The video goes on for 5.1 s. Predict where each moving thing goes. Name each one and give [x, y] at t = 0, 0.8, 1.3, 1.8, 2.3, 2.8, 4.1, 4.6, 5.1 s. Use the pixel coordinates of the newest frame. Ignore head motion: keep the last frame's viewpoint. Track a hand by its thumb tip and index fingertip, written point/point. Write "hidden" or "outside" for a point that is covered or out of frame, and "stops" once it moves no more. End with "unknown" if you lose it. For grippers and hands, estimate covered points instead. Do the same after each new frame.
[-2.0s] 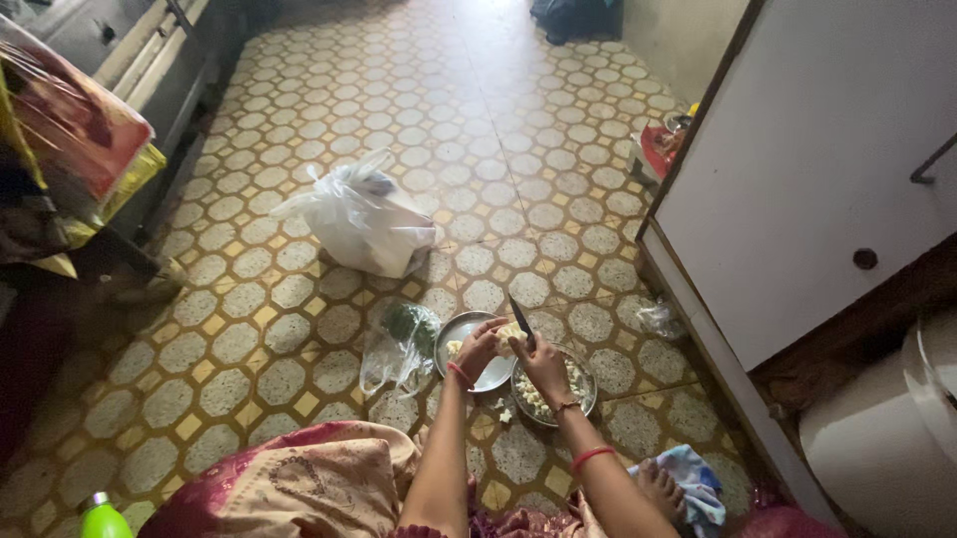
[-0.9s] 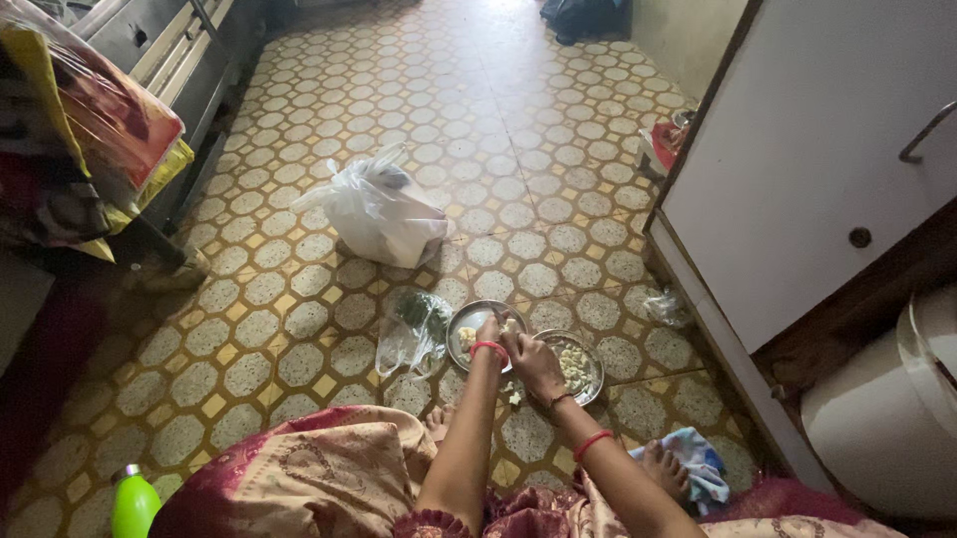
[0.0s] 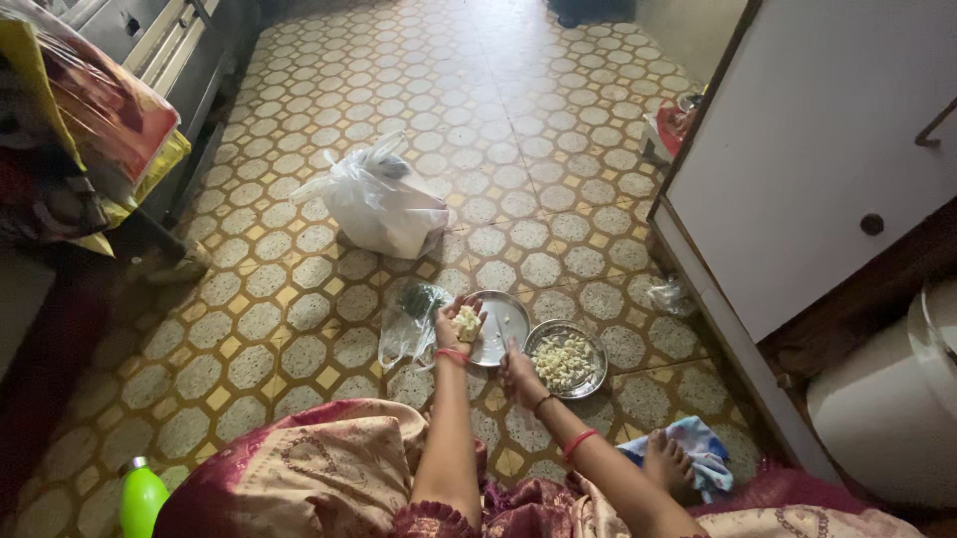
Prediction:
kitchen knife with pink handle: [505, 342] [566, 342] [561, 303] [557, 306] [561, 312] [558, 322] [559, 345] [566, 356] [567, 362]
cauliflower chunk: [467, 321] [518, 323] [532, 310] [544, 308] [549, 316] [546, 316] [538, 324] stops
left hand: [448, 299]/[462, 289] [511, 288]/[535, 296] [533, 302]/[537, 294] [544, 313]/[549, 294] [554, 316]/[556, 302] [551, 317]/[552, 304] [547, 316]/[547, 310] [539, 308]/[546, 317] [538, 318]/[544, 323]
right hand: [513, 337]/[508, 366] [553, 304]/[546, 308] [550, 309]/[558, 323] [552, 315]/[553, 326] [560, 313]/[554, 323] [559, 315]/[548, 339] [561, 320]/[555, 348] [557, 321]/[552, 326] [547, 327]/[547, 329]

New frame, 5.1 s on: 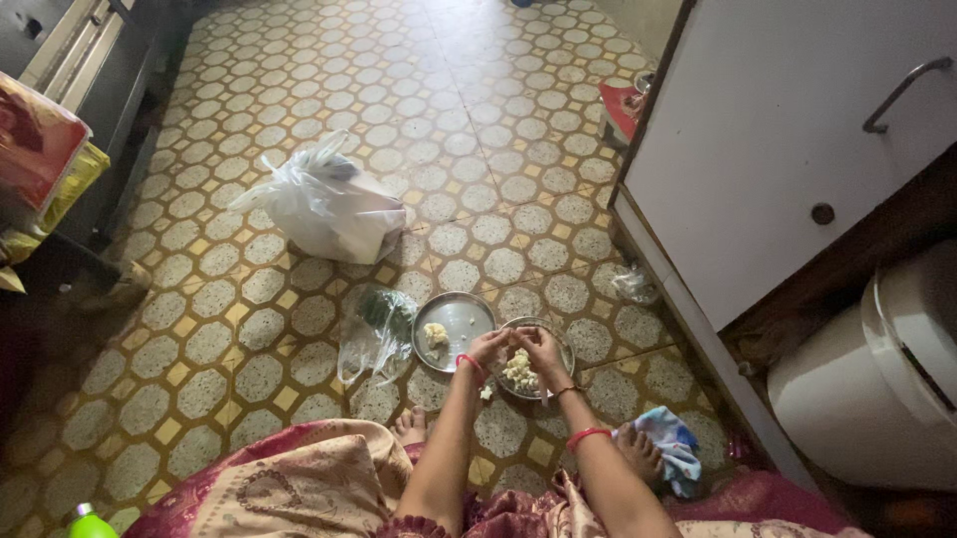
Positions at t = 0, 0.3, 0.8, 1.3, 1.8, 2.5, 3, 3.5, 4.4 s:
kitchen knife with pink handle: [540, 368] [538, 364] [538, 360] [539, 363] [542, 365] [553, 350] [546, 361] [543, 328] [531, 327]
left hand: [508, 324]/[515, 328] [511, 324]/[516, 329] [506, 319]/[513, 324] [509, 322]/[520, 325] [523, 330]/[524, 334] [524, 328]/[527, 343] [514, 338]/[520, 324] [518, 332]/[522, 322] [522, 328]/[528, 318]

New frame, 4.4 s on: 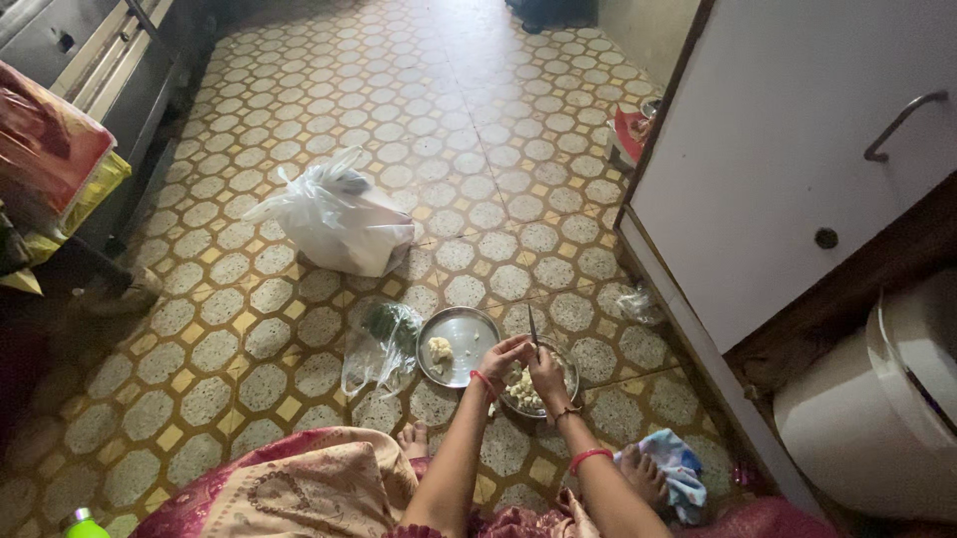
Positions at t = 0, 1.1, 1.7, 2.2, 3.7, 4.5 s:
cauliflower chunk: [523, 348] [513, 360] [524, 355] [527, 353] [500, 346] [503, 349]
left hand: [526, 342]/[532, 332] [525, 347]/[537, 339] [525, 341]/[538, 341] [538, 335]/[543, 338] [492, 309]/[509, 312] [482, 312]/[497, 316]
right hand: [527, 342]/[527, 356] [538, 336]/[540, 364] [533, 345]/[533, 350] [541, 335]/[531, 350] [507, 337]/[510, 340] [515, 344]/[518, 344]

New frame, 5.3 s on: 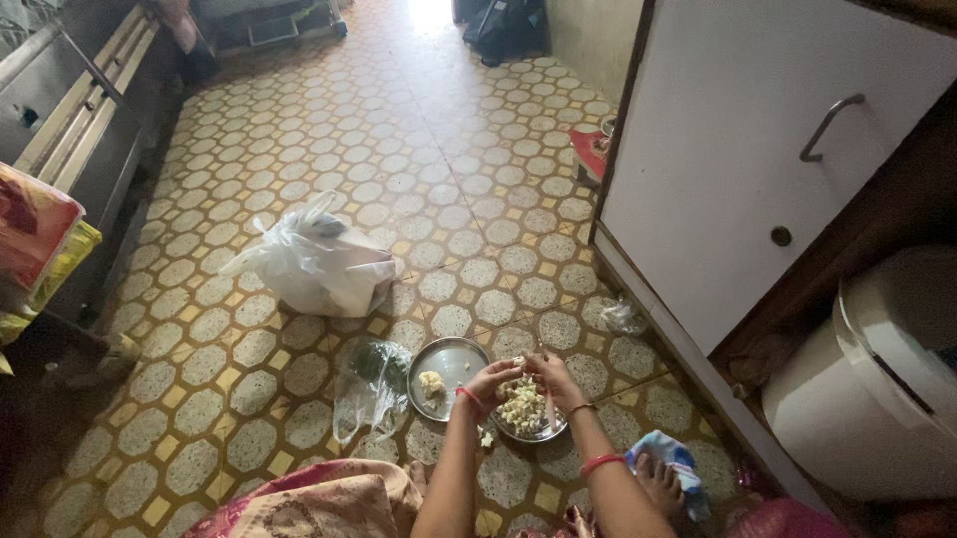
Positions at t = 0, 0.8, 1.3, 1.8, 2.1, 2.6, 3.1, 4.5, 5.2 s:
kitchen knife with pink handle: [547, 396] [526, 363] [517, 366] [526, 374] [529, 373] [525, 366] [529, 365] [516, 365] [491, 386]
cauliflower chunk: [513, 369] [505, 390] [506, 393] [511, 391] [507, 396] [510, 397] [502, 397] [502, 401] [479, 395]
left hand: [519, 370]/[521, 362] [517, 370]/[523, 371] [523, 372]/[523, 379] [522, 373]/[520, 380] [522, 377]/[523, 380] [524, 377]/[524, 377] [513, 371]/[518, 375] [511, 368]/[515, 373] [482, 359]/[485, 370]
right hand: [527, 351]/[528, 358] [518, 371]/[529, 378] [519, 373]/[527, 382] [522, 378]/[532, 393] [518, 378]/[534, 391] [519, 378]/[531, 383] [535, 371]/[541, 380] [513, 374]/[523, 379] [501, 387]/[511, 396]

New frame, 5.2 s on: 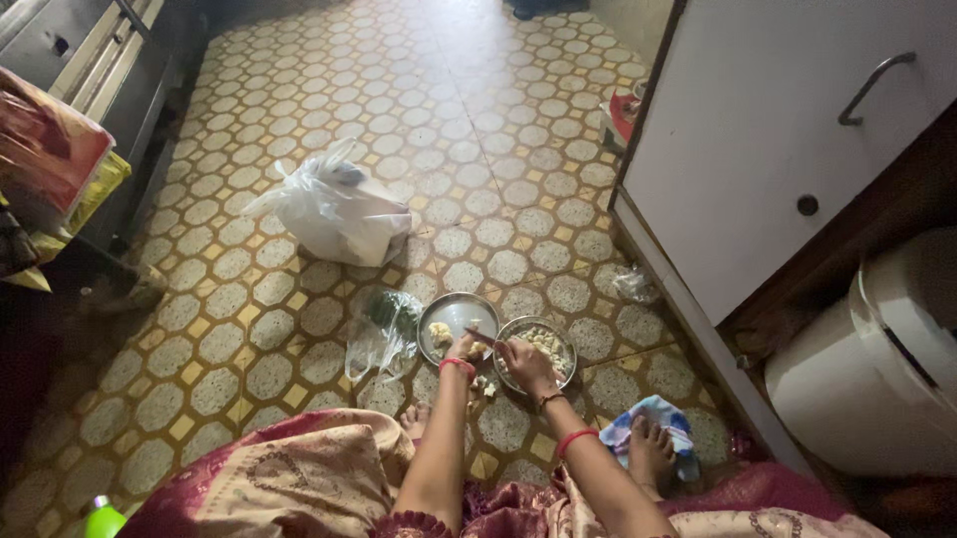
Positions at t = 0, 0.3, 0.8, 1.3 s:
kitchen knife with pink handle: [490, 342] [488, 343] [522, 330] [524, 322]
cauliflower chunk: [478, 351] [467, 360] [503, 353] [511, 345]
left hand: [484, 317]/[486, 328] [464, 324]/[470, 330] [513, 331]/[517, 334] [524, 326]/[525, 331]
right hand: [500, 344]/[509, 354] [485, 358]/[502, 356] [515, 334]/[525, 349] [524, 326]/[523, 334]

